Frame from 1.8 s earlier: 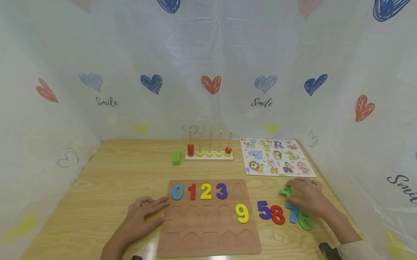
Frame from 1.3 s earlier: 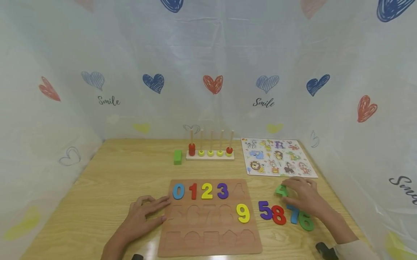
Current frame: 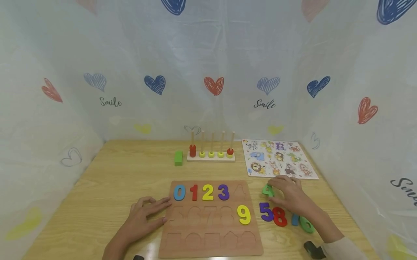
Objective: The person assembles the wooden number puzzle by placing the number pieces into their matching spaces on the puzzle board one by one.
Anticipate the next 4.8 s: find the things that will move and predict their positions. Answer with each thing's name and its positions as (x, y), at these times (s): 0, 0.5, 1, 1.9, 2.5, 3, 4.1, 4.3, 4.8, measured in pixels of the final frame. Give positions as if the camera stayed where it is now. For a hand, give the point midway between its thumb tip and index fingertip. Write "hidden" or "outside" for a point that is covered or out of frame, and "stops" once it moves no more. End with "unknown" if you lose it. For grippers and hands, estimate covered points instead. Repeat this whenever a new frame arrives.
green wooden number 4: (268, 191) (262, 190) (257, 189) (250, 190) (247, 191) (243, 191) (240, 191) stops
right hand: (267, 193) (261, 193) (255, 193) (249, 193) (245, 194) (240, 194) (243, 194) (246, 195) (256, 203)

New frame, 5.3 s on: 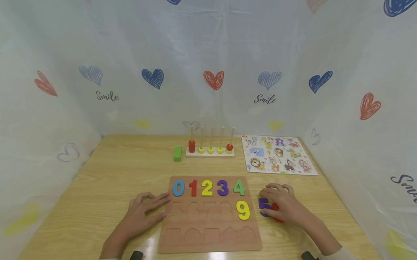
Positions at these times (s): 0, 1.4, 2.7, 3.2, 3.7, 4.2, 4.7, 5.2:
purple wooden number 5: (265, 207) (259, 203) (247, 204) (243, 206) (238, 208) (232, 209) (227, 210) (219, 211)
right hand: (259, 206) (255, 206) (243, 207) (239, 209) (233, 211) (227, 213) (221, 214) (213, 214)

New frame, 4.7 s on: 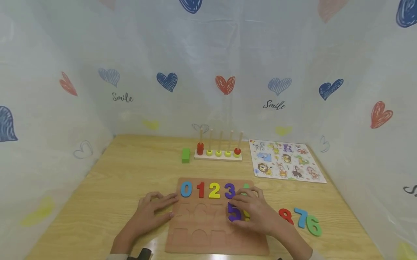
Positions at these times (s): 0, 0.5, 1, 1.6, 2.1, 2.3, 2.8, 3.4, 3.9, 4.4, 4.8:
purple wooden number 5: (235, 212) (227, 212) (219, 212) (212, 211) (202, 210) (199, 210) (191, 212) (185, 212) stops
right hand: (228, 216) (221, 216) (212, 215) (204, 214) (195, 212) (191, 212) (183, 213) (177, 216) (176, 216) (188, 215) (213, 215)

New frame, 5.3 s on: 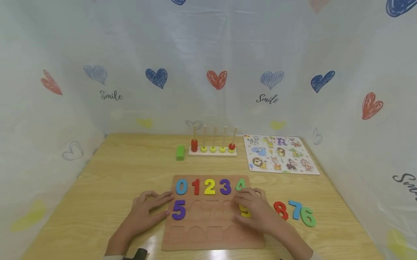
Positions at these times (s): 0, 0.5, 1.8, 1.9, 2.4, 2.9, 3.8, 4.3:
green wooden number 6: (308, 217) (308, 217) (308, 217) (308, 217) (309, 215) (305, 213) (288, 210) (282, 210)
right hand: (231, 212) (251, 211) (296, 213) (298, 214) (303, 219) (300, 215) (284, 213) (277, 213)

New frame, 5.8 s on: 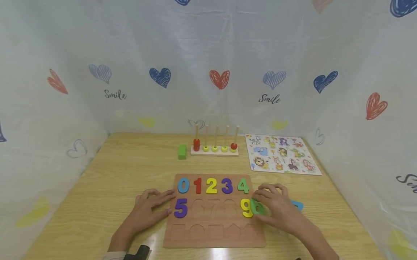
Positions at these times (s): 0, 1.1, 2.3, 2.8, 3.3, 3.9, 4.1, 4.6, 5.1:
green wooden number 6: (258, 207) (235, 207) (210, 207) (204, 207) (199, 208) stops
right hand: (252, 210) (228, 209) (203, 209) (197, 209) (191, 212) (190, 213) (191, 213) (217, 209) (239, 209)

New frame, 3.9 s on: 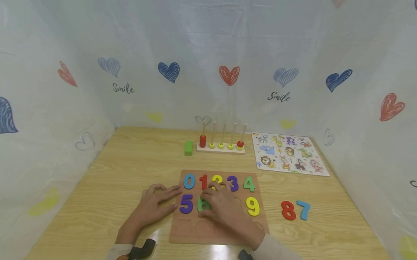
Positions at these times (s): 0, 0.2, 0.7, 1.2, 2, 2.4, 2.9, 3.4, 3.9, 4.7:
blue wooden number 7: (304, 209) (304, 209) (304, 209) (304, 209) (304, 209) (304, 209) (304, 209) (307, 210) (305, 207) (289, 205)
right hand: (196, 209) (197, 209) (223, 207) (245, 208) (277, 210) (289, 211) (296, 212) (301, 214) (299, 211) (283, 209)

